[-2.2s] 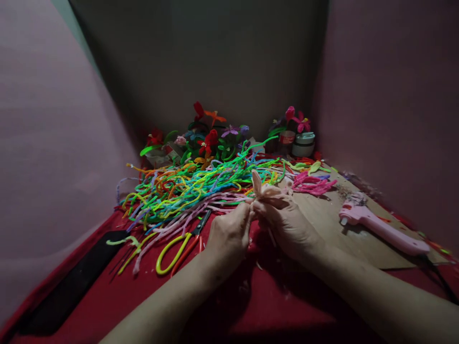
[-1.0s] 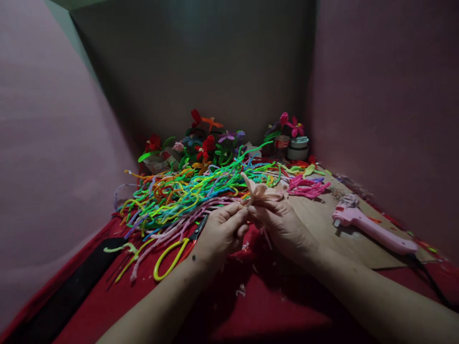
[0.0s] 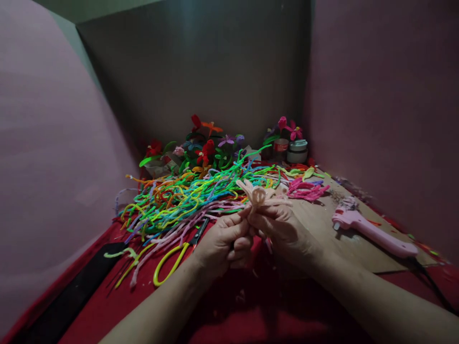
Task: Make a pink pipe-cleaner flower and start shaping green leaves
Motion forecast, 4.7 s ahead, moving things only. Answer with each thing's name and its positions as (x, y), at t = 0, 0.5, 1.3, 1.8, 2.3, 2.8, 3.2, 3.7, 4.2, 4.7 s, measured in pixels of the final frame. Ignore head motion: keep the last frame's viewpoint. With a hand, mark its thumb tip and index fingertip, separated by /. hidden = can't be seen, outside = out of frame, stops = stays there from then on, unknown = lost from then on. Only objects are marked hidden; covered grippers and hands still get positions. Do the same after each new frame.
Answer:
pale pink pipe-cleaner flower: (258, 199) (255, 202) (244, 203) (249, 205) (249, 215) (252, 218) (253, 218) (253, 207) (255, 198) (262, 192)
left hand: (251, 220)/(257, 222) (220, 195)/(234, 224) (253, 220)/(247, 233) (232, 190)/(238, 209) (242, 186)/(243, 192) (251, 213)/(266, 182) (262, 268)/(280, 203) (265, 229)/(261, 176) (238, 198)/(234, 167) (259, 215)/(256, 206)
right hand: (251, 214)/(250, 228) (254, 209)/(245, 215) (244, 214)/(241, 218) (252, 213)/(243, 216) (248, 225)/(240, 230) (245, 225)/(240, 244) (245, 223)/(243, 249) (252, 214)/(244, 222) (253, 199)/(243, 220) (256, 195)/(250, 194)

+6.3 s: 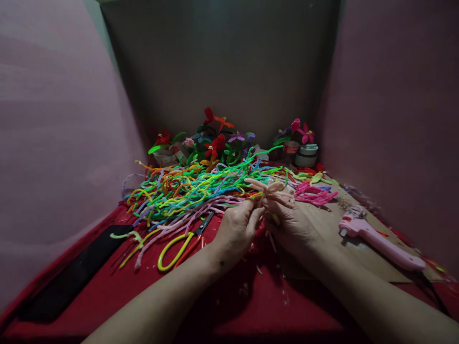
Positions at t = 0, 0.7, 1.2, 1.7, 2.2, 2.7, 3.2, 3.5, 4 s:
left hand: (262, 210)/(260, 220) (261, 200)/(264, 210) (249, 187)/(255, 203) (244, 185)/(238, 209) (259, 202)/(255, 223) (269, 214)/(275, 224) (286, 219)/(270, 228) (285, 218)/(278, 224) (259, 196)/(252, 215)
right hand: (266, 199)/(256, 193) (262, 197)/(256, 190) (272, 201)/(267, 202) (269, 212)/(262, 202) (268, 210)/(262, 201) (274, 203)/(267, 198) (267, 208)/(262, 204) (267, 207)/(262, 202) (270, 205)/(264, 201)

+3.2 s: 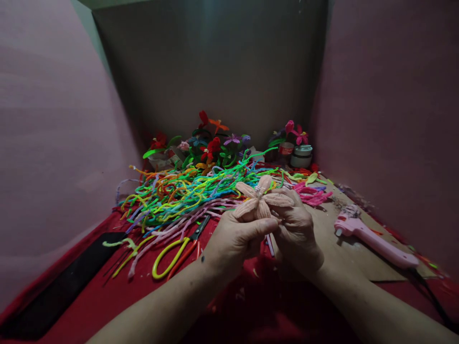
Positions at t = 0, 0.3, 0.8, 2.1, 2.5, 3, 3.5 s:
left hand: (280, 221)/(264, 230) (279, 220)/(273, 226) (253, 199)/(246, 218) (254, 215)/(260, 216) (259, 204)/(257, 220) (261, 205)/(261, 214) (260, 212)/(262, 217)
right hand: (262, 210)/(256, 207) (261, 210)/(256, 205) (264, 207)/(258, 203) (259, 203)/(253, 200) (261, 203)/(254, 202) (264, 202)/(256, 192) (263, 203)/(257, 190)

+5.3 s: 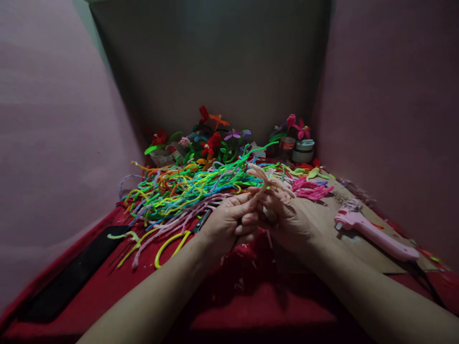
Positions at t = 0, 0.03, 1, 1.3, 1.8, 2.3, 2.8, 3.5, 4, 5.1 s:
pale pink pipe-cleaner flower: (267, 184) (267, 185) (264, 182) (264, 183) (265, 185) (252, 185) (251, 172) (245, 181) (257, 172) (249, 177)
left hand: (258, 199)/(263, 203) (259, 199)/(264, 204) (255, 200)/(257, 207) (256, 204)/(258, 210) (258, 202)/(261, 210) (247, 198)/(244, 218) (227, 184)/(238, 195) (247, 204)/(246, 213) (232, 180)/(238, 193) (248, 189)/(250, 200)

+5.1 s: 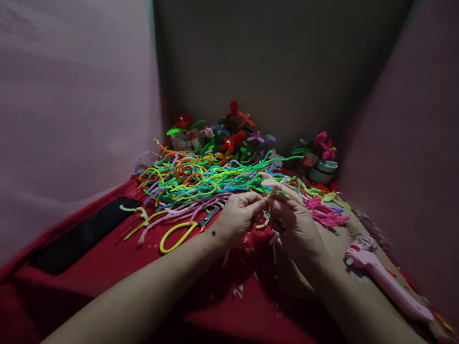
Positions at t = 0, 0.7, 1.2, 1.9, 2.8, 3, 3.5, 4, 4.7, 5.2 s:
pale pink pipe-cleaner flower: (275, 188) (279, 191) (278, 186) (285, 186) (279, 187) stops
left hand: (272, 200)/(270, 211) (269, 211)/(268, 213) (268, 203)/(271, 212) (273, 208)/(279, 208) (270, 201)/(270, 210) (268, 202)/(270, 210) (272, 204)/(274, 215) (267, 207)/(272, 216) (272, 206)/(273, 212) (271, 212)/(266, 217)
right hand: (271, 201)/(268, 193) (273, 202)/(276, 196) (269, 202)/(267, 194) (274, 203)/(274, 188) (272, 201)/(272, 207) (272, 201)/(268, 202) (274, 199)/(272, 201) (267, 202)/(264, 191) (269, 203)/(270, 201) (271, 204)/(272, 202)

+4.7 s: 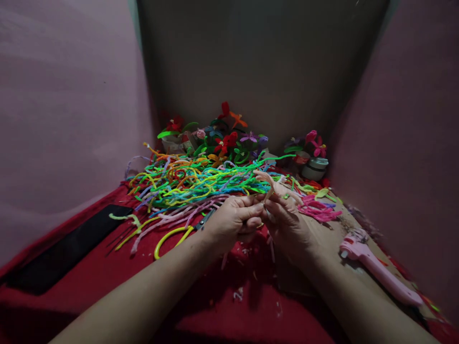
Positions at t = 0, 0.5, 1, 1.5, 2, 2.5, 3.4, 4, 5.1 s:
left hand: (267, 206)/(269, 211) (267, 212)/(262, 217) (266, 210)/(261, 214) (262, 213)/(261, 212) (258, 208)/(263, 213) (270, 203)/(270, 213) (262, 204)/(264, 213) stops
right hand: (265, 202)/(265, 200) (266, 204)/(268, 201) (264, 204)/(266, 200) (267, 202)/(267, 196) (266, 203)/(264, 187) (269, 203)/(267, 200) (264, 204)/(261, 189) (266, 203)/(266, 189) (266, 204)/(265, 184)

